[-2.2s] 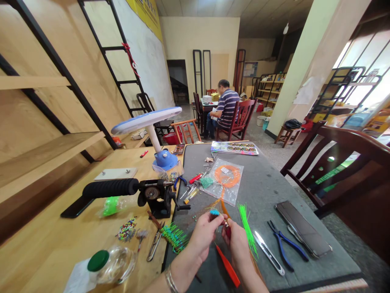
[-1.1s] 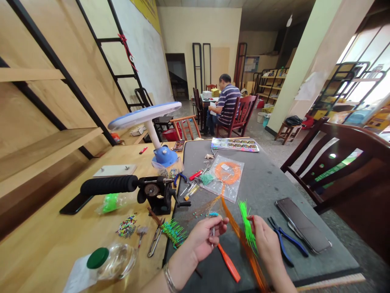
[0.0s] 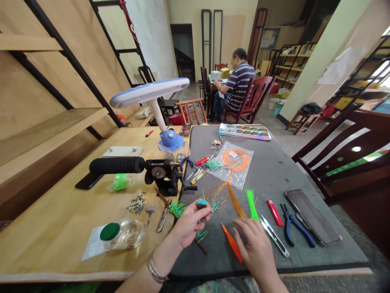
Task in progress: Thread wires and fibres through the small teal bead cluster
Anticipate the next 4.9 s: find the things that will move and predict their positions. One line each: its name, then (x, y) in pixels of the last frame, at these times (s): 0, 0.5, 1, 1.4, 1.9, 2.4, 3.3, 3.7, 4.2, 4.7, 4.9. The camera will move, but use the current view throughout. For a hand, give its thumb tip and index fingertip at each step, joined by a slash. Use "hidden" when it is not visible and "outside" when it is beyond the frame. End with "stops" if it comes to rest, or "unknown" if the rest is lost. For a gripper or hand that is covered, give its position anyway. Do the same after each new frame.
teal bead cluster: (202, 203) (197, 218) (214, 225) (216, 226) (215, 225) (221, 227) (246, 232) (236, 218) (227, 205) stops
thin orange fibre strand: hidden hidden hidden hidden hidden (252, 242) (255, 237) (290, 235) (241, 218) (242, 210) (241, 209)
left hand: (212, 209)/(209, 209) (209, 226)/(205, 226) (229, 236)/(221, 236) (231, 240)/(223, 238) (230, 238)/(222, 235) (235, 240)/(231, 237) (247, 241)/(252, 244) (244, 230)/(243, 230) (240, 214)/(236, 214) stops
right hand: (236, 229)/(233, 223) (252, 239)/(248, 236) (253, 253)/(255, 259) (251, 246)/(253, 250) (252, 245)/(254, 249) (252, 246)/(252, 251) (253, 240)/(255, 247) (295, 238)/(292, 238) (243, 223)/(240, 219) (245, 205)/(241, 204) (244, 203)/(242, 205)

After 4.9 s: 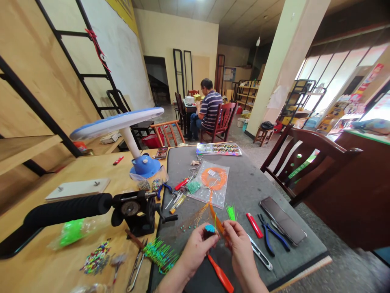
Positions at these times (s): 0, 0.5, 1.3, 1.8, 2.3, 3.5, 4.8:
teal bead cluster: (210, 230) (210, 231) (202, 224) stops
thin orange fibre strand: (223, 229) (226, 222) (235, 222) (209, 244) (207, 239) (207, 235) (208, 233)
left hand: (222, 235)/(218, 237) (222, 238)/(218, 240) (213, 232)/(213, 229) (211, 230)/(210, 226) stops
right hand: (225, 222)/(224, 224) (232, 216)/(232, 218) (235, 218)/(236, 222) (210, 239)/(214, 247) (208, 239)/(211, 249) stops

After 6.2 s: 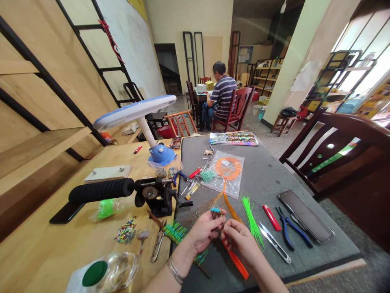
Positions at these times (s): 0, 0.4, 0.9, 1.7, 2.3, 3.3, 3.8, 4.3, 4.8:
right hand: (222, 225)/(225, 234) (222, 226)/(226, 233) (223, 225)/(226, 233) (222, 226)/(225, 234) (222, 225)/(225, 234) (223, 224)/(226, 233) (224, 220)/(221, 226) (221, 219)/(223, 225) (222, 222)/(223, 224)

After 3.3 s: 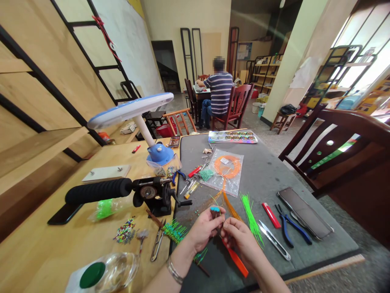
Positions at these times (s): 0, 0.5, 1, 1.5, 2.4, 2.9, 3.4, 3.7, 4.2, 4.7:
left hand: (225, 217)/(225, 212) (222, 214)/(221, 209) (221, 212)/(219, 207) (222, 213)/(221, 208) (222, 212)/(220, 207) (219, 210)/(217, 206) (218, 209)/(216, 205) (218, 210)/(216, 206) stops
right hand: (222, 223)/(225, 231) (223, 219)/(220, 225) (220, 218)/(223, 224) (221, 221)/(223, 222) (220, 221)/(222, 223) (220, 222)/(221, 223) (219, 218)/(222, 224) (219, 220)/(220, 221) (219, 218)/(221, 221) (221, 214)/(221, 214)

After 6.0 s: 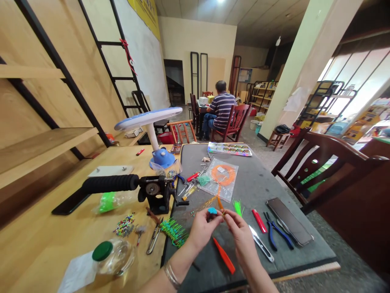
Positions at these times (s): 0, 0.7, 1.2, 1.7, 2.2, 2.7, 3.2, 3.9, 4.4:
teal bead cluster: (212, 212) (196, 196) (197, 198) (196, 199) (195, 199) (195, 198) (197, 201) (211, 210) (218, 222)
red lighter: (259, 221) (259, 221) (259, 221) (259, 221) (259, 221) (259, 221) (259, 221) (258, 211) (237, 235)
thin orange fibre strand: (222, 212) (210, 200) (210, 201) (210, 202) (210, 201) (210, 200) (211, 200) (219, 212) (226, 221)
left hand: (224, 216)/(222, 215) (207, 195)/(205, 196) (206, 198)/(204, 200) (206, 200)/(205, 203) (205, 199)/(204, 201) (205, 199)/(204, 201) (207, 203)/(206, 206) (216, 212)/(215, 219) (219, 223)/(221, 228)
right hand: (227, 215)/(223, 211) (210, 222)/(207, 218) (211, 225)/(207, 227) (211, 227)/(208, 230) (212, 229)/(208, 231) (212, 229)/(208, 232) (220, 227)/(216, 222) (258, 214)/(256, 214) (238, 219)/(231, 239)

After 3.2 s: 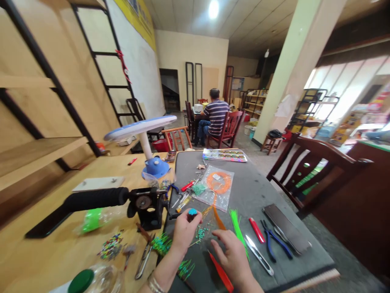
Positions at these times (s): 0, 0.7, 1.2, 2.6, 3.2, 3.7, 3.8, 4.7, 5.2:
teal bead cluster: (193, 213) (207, 223) (214, 235) (215, 236) (212, 234) (208, 229) (207, 229) (202, 229) (203, 232)
red lighter: (256, 230) (256, 221) (235, 249) hidden (258, 233) stops
thin orange fibre strand: (207, 212) (215, 224) (223, 234) (223, 237) (222, 235) (219, 231) (218, 232) (210, 238) (208, 238)
left hand: (203, 215)/(202, 219) (212, 224)/(211, 232) (215, 237)/(217, 242) (216, 239)/(218, 244) (220, 237)/(220, 241) (218, 233)/(218, 236) (219, 232)/(218, 235) (208, 238)/(207, 243) (210, 240)/(209, 243)
right hand: (216, 240)/(213, 236) (256, 224)/(254, 224) (235, 231)/(229, 254) (250, 225)/(247, 233) (225, 232)/(224, 235) (224, 231)/(222, 226) (221, 233)/(219, 228) (211, 228)/(213, 236) (208, 229)/(211, 236)

